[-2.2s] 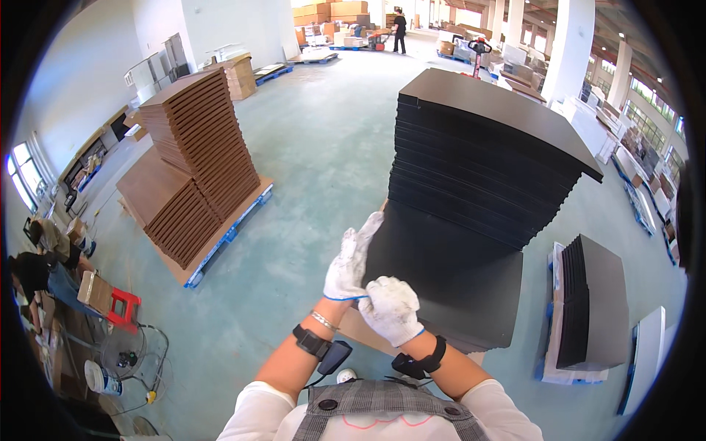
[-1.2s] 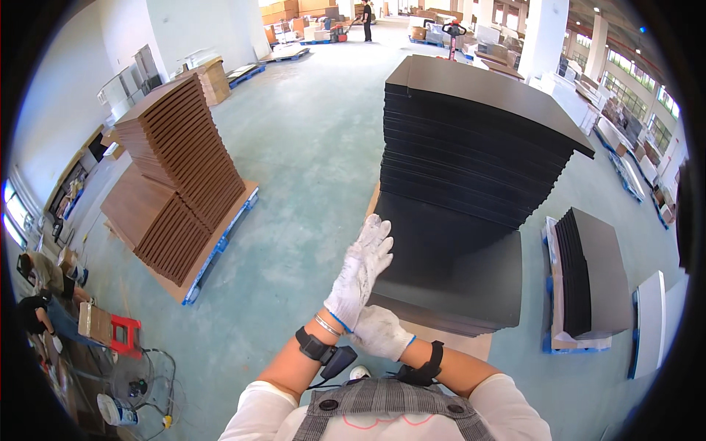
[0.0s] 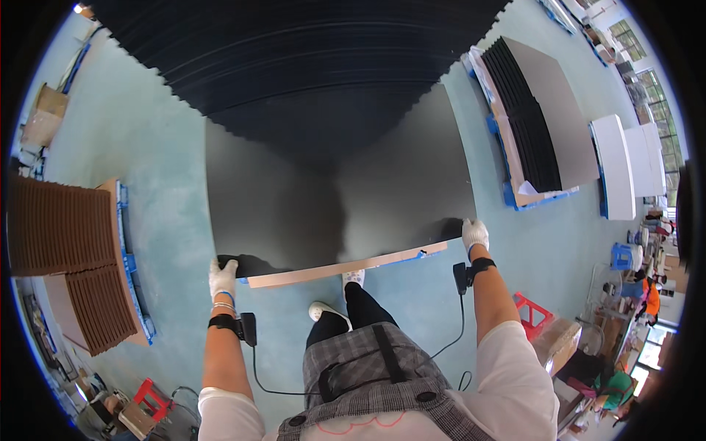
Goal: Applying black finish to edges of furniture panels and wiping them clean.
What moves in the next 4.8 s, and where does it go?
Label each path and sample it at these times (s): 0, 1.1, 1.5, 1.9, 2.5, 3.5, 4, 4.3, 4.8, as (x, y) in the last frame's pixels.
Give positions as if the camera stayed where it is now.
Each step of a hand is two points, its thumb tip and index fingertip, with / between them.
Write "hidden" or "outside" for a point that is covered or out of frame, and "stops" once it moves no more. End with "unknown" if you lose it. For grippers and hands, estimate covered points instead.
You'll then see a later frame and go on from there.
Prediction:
black furniture panel: (340, 187) (341, 197) (341, 205) (336, 207) (278, 318) outside outside outside outside
left hand: (232, 263)/(217, 260) (226, 266)/(220, 281) (221, 270)/(217, 279) (209, 276)/(217, 289) (242, 432)/(256, 422) outside outside stops
right hand: (465, 219)/(468, 226) (480, 226)/(477, 239) (479, 226)/(472, 237) (490, 216)/(482, 232) (458, 208)/(452, 212) outside outside outside outside

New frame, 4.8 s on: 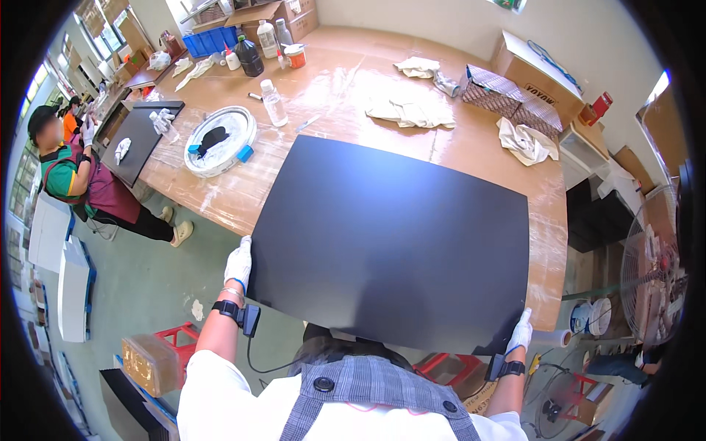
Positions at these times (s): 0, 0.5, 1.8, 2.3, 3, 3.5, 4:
white wiping cloth: (410, 111) (410, 111) (451, 154) (316, 167) (311, 148) (351, 163) (339, 254)
left hand: (246, 238)/(250, 254) (266, 235)/(255, 238) (268, 215)/(268, 201) (274, 213)/(272, 199) (275, 212)/(274, 197) (269, 212)/(270, 193) (265, 202)/(266, 188)
right hand: (530, 308)/(520, 316) (522, 282)/(528, 288) (477, 142)/(468, 139) (309, 163)/(317, 154) (297, 150)/(301, 133) (343, 156)/(346, 145) (338, 254)/(334, 238)

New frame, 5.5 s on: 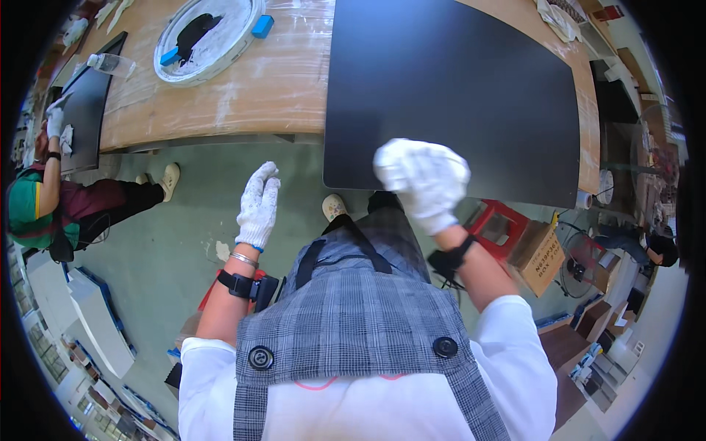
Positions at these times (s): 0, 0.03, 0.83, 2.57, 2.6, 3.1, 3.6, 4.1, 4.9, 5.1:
white wiping cloth: (417, 165) (396, 164) (384, 159) (564, 139) (564, 145) (569, 220) (555, 196) (561, 196) (488, 106) (488, 114)
left hand: (274, 180)/(271, 166) (277, 178)/(274, 164) (276, 169)/(276, 153) (432, 121)/(436, 102) (432, 121)/(435, 102) (433, 118)/(436, 99) (436, 118)/(438, 100) (437, 117)/(441, 99) (429, 60)/(422, 45) outside
right hand: (405, 184)/(399, 159) (387, 186)/(379, 161) (375, 178)/(370, 156) (562, 135)/(570, 128) (565, 140)/(572, 133) (580, 213)/(589, 205) (559, 194)/(571, 185) (570, 188)/(574, 186) (490, 115)/(491, 83) (486, 121)/(493, 95)

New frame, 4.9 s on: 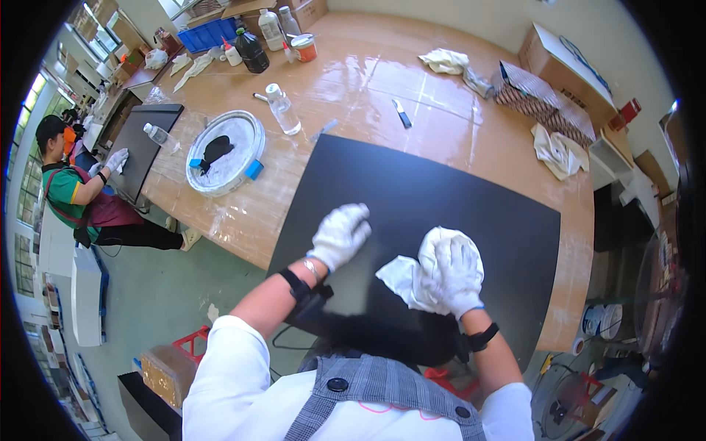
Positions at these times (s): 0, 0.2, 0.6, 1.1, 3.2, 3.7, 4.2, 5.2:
white wiping cloth: (436, 268) (435, 272) (436, 272) (436, 270) (432, 245) stops
thin metal scraper blade: (324, 130) (324, 130) (330, 127) (341, 133) (520, 359) stops
left hand: (366, 227)/(364, 212) (314, 148)/(311, 141) (316, 136)/(312, 135) (335, 133)/(335, 127) (443, 327)/(454, 316) stops
right hand: (428, 280)/(438, 247) (425, 285)/(440, 258) (429, 283)/(444, 259) (429, 282)/(442, 259) (511, 365)/(524, 355) stops

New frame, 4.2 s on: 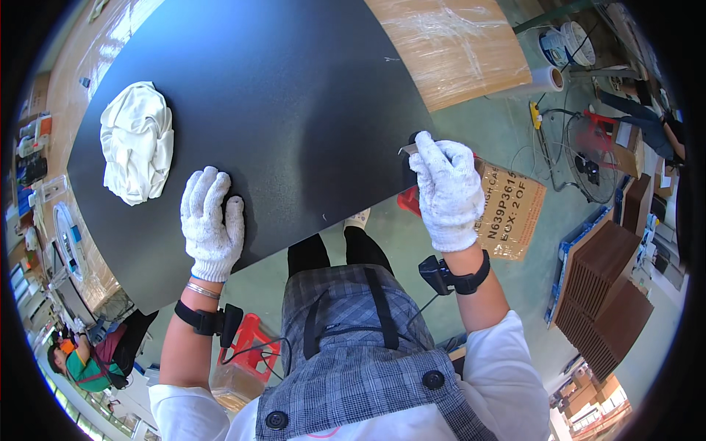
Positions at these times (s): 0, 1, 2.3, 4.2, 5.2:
thin metal scraper blade: (410, 149) (412, 147) (409, 151) (333, 213) (414, 155)
right hand: (422, 164)/(422, 135) (425, 163)/(422, 134) (422, 165)/(421, 133) (356, 217)/(338, 195) (429, 175)/(421, 145)

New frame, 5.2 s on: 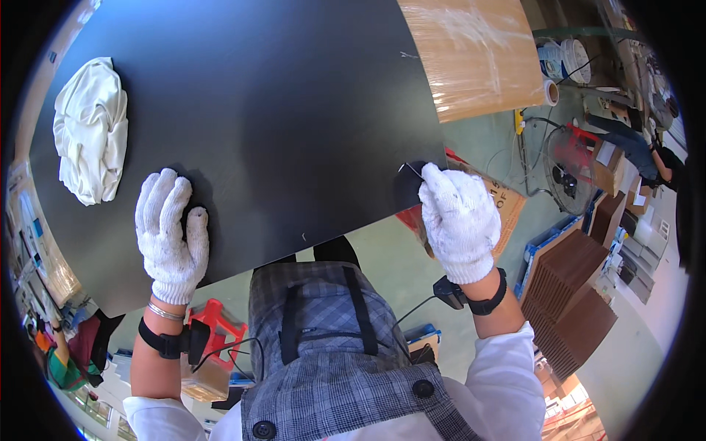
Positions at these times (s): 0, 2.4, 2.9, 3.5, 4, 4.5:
thin metal scraper blade: (414, 170) (399, 170) (403, 169) (400, 168) (403, 168) (395, 176)
right hand: (424, 191)/(423, 160) (426, 196)/(409, 160) (416, 202)/(409, 162) (427, 198)/(410, 161) (429, 195)/(411, 159) (428, 201)/(405, 166)

